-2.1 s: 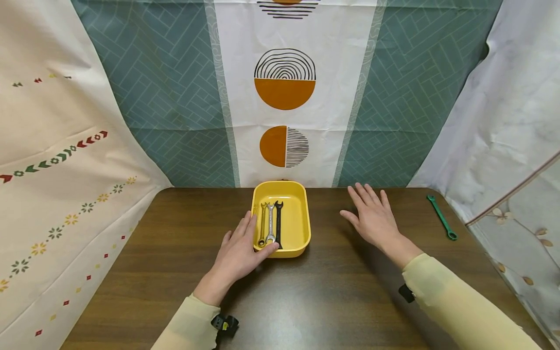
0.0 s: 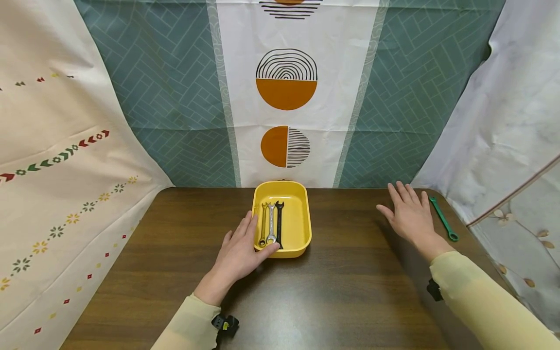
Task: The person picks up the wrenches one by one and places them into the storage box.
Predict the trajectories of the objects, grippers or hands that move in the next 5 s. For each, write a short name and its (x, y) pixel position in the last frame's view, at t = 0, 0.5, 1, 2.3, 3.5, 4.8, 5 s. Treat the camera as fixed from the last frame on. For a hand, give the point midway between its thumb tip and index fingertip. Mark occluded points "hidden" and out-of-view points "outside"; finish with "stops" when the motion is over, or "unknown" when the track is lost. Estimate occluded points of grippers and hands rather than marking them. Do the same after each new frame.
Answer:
right hand: (382, 195) (390, 195) (397, 195) (419, 203) (432, 213) (442, 222) (442, 222)

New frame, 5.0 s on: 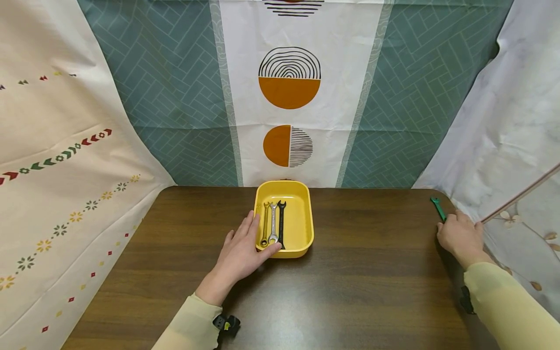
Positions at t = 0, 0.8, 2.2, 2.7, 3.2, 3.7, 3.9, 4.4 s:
green wrench: (444, 219) (438, 220) (432, 221) (432, 221) (428, 220) (422, 221) (420, 220) (412, 219)
right hand: (447, 223) (446, 224) (439, 230) (436, 231) (434, 231) (425, 228) (422, 228) (414, 226)

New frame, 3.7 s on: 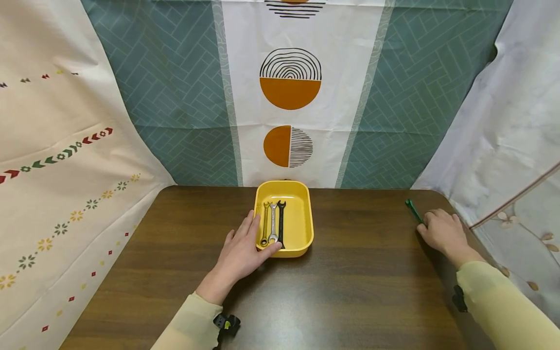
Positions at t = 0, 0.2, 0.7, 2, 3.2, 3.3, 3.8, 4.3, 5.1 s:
green wrench: (421, 221) (419, 220) (411, 218) (390, 213) (363, 210) (361, 210) (346, 210) (332, 209) (322, 208)
right hand: (424, 228) (421, 228) (413, 226) (392, 221) (367, 219) (364, 219) (348, 220) (337, 220) (324, 219)

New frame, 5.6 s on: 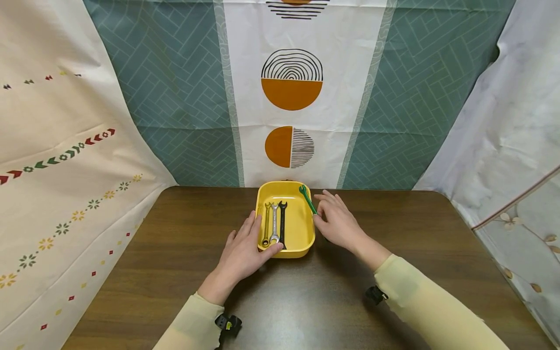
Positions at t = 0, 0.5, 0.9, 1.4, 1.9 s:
green wrench: (313, 208) (304, 208) (296, 209) (290, 213) (288, 218)
right hand: (316, 219) (306, 218) (299, 218) (293, 222) (290, 226)

